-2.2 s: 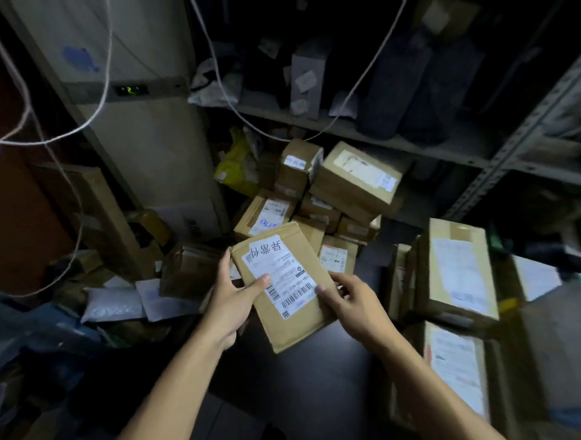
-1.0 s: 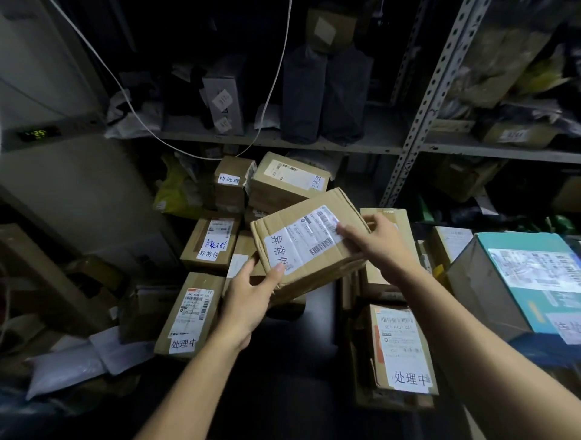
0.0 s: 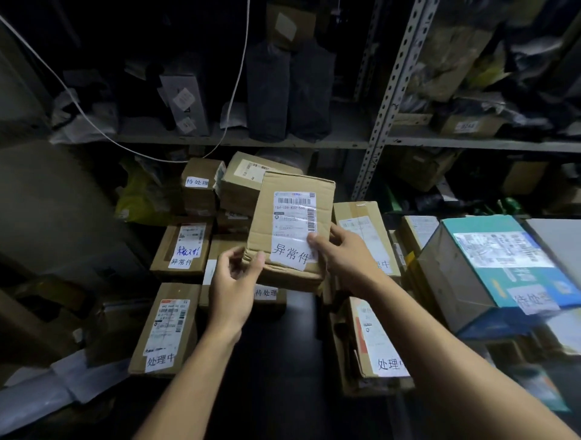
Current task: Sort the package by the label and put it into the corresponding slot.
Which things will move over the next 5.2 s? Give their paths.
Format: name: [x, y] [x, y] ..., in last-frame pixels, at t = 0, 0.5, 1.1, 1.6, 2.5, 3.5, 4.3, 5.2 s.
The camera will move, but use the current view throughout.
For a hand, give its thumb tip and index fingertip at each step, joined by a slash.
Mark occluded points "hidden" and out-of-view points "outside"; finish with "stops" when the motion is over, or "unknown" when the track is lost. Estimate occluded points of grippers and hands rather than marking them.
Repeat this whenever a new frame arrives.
worn cardboard box labeled 异常件: [290, 229] [324, 210] outside outside [544, 253] [552, 257] stops
tan cardboard box labeled 已完成: [250, 179] [250, 179] [250, 179] [250, 179] [250, 179] [250, 179] [264, 186] [282, 206]
left hand: [264, 254]/[251, 247] [314, 233]/[297, 221] outside/[580, 171] outside/[573, 204] [573, 210]/[576, 229] [398, 172]/[392, 163] [236, 169]/[223, 166] [246, 174]/[241, 168]
right hand: [309, 235]/[306, 226] [346, 214]/[340, 204] outside outside [563, 256]/[553, 248] [447, 168]/[441, 136] [292, 182]/[298, 188] [343, 202]/[354, 196]

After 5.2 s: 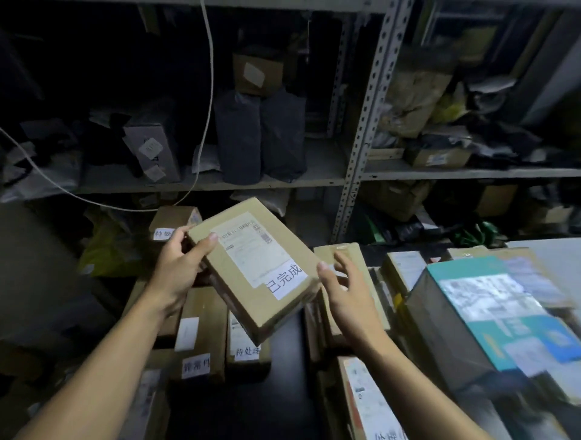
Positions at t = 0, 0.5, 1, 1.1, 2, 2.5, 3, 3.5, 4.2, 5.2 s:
tan cardboard box labeled 已完成: [256, 263] [363, 240] [568, 208] outside [522, 264] stops
small cardboard box labeled 处理中: hidden [261, 256] [261, 256] [261, 256] [261, 256] [261, 256] [261, 256] [261, 256] [258, 239] [375, 346]
left hand: [213, 235]/[208, 227] [344, 199]/[328, 183] [571, 198]/[543, 185] outside/[570, 199] [508, 257]/[497, 257] [519, 223]/[495, 201] [299, 218]/[291, 210] [207, 294]/[208, 288] [236, 271]/[236, 262] [375, 383]/[344, 346]
right hand: [320, 261]/[332, 249] [445, 270]/[433, 269] outside outside [567, 276]/[557, 276] [580, 237]/outside [354, 220]/[360, 194] [254, 274]/[266, 270] [264, 244]/[269, 251] [406, 369]/[396, 358]

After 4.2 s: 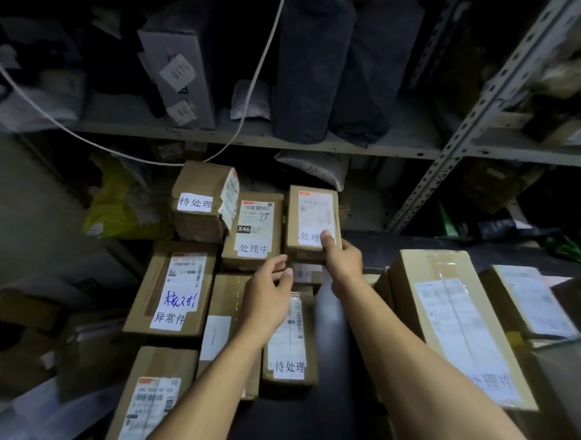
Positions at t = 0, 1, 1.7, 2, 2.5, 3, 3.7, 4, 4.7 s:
small cardboard box labeled 处理中: [313, 222] outside outside outside outside stops
long taped cardboard box labeled 异常件: [229, 331] [229, 331] [229, 331] [229, 331] [229, 331] [229, 331] [240, 358] [243, 377] outside
left hand: [288, 269]/[287, 254] outside outside outside outside [207, 415]/[189, 385] [215, 393]/[206, 370] outside/[196, 416] unknown
right hand: [324, 232]/[325, 239] outside outside outside outside [271, 425]/[286, 386] [248, 389]/[260, 371] outside/[271, 404] unknown

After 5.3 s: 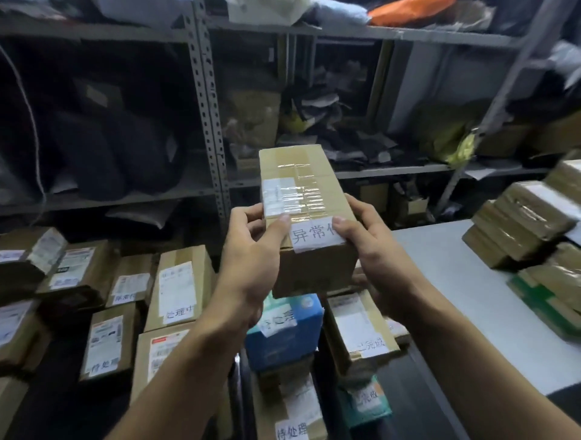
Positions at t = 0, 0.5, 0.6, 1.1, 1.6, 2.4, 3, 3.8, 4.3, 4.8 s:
long taped cardboard box labeled 异常件: [306, 210] [414, 202] [431, 203] [450, 312] [421, 254] [375, 246] [390, 241] stops
left hand: [283, 211]/[270, 206] [422, 200]/[405, 194] [445, 207]/[424, 197] [468, 317]/[444, 312] [429, 254]/[424, 253] [378, 242]/[367, 243] [399, 218]/[385, 213] [111, 225]/[100, 217] outside [43, 357]/[38, 349]
right hand: [335, 216]/[337, 195] [461, 198]/[440, 198] [478, 200]/[461, 203] [491, 321]/[486, 313] [454, 262]/[452, 259] [398, 246]/[400, 241] [417, 218]/[424, 207] [172, 231]/[177, 195] outside/[8, 301] [85, 370]/[102, 354]

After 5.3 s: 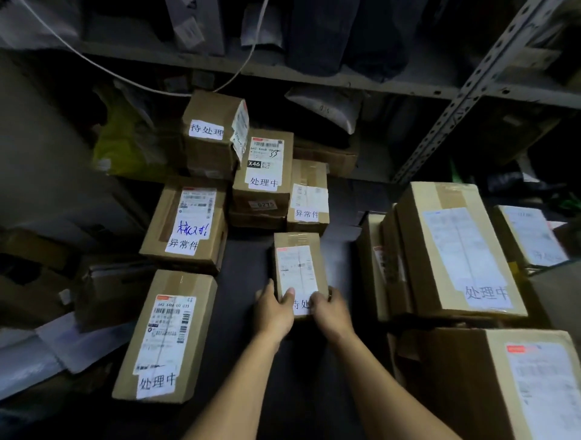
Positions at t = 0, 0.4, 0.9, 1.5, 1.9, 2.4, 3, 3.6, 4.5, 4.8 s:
small cardboard box labeled 待处理: [300, 274] [304, 279] [421, 270] outside outside outside outside outside outside outside
left hand: [289, 288]/[277, 280] [286, 297]/[275, 280] [404, 300]/[391, 280] outside outside outside outside outside [488, 272]/[419, 247] [167, 310]/[138, 303]
right hand: [315, 296]/[317, 291] [322, 306]/[331, 305] [478, 314]/[478, 313] outside outside outside outside outside outside [232, 324]/[247, 287]

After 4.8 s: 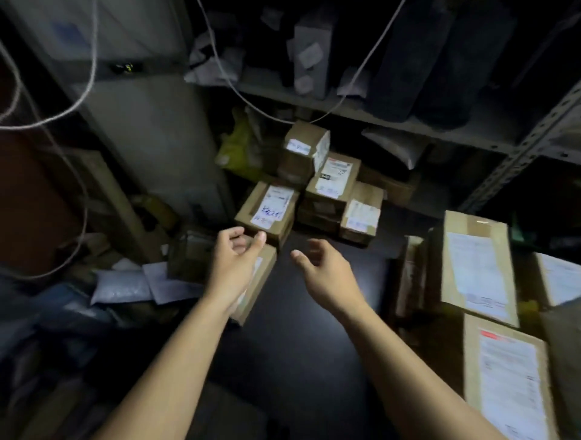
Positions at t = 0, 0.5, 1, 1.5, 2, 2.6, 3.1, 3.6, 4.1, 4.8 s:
taped cardboard box labeled 处理中: [254, 279] [245, 279] [266, 296] [357, 231] [483, 233] [466, 253] [459, 250] [499, 262] stops
cardboard box with blue handwriting labeled 异常件: [268, 209] [268, 209] [268, 209] [268, 209] [268, 209] [268, 209] [268, 209] [268, 209] [270, 206] [265, 228]
left hand: [260, 232]/[244, 228] [217, 275]/[206, 270] [246, 303]/[239, 299] [343, 242]/[329, 239] [493, 239]/[466, 236] [498, 263]/[468, 257] [493, 254]/[456, 241] [348, 211]/[325, 204] [259, 197]/[244, 195] [248, 229]/[242, 230]
right hand: [292, 249]/[304, 239] [245, 295]/[260, 290] [263, 305]/[274, 305] [374, 245]/[386, 246] [530, 247]/[542, 251] [527, 271]/[538, 272] [528, 261]/[550, 248] [358, 197]/[380, 175] [280, 215]/[296, 216] [270, 234]/[277, 241]

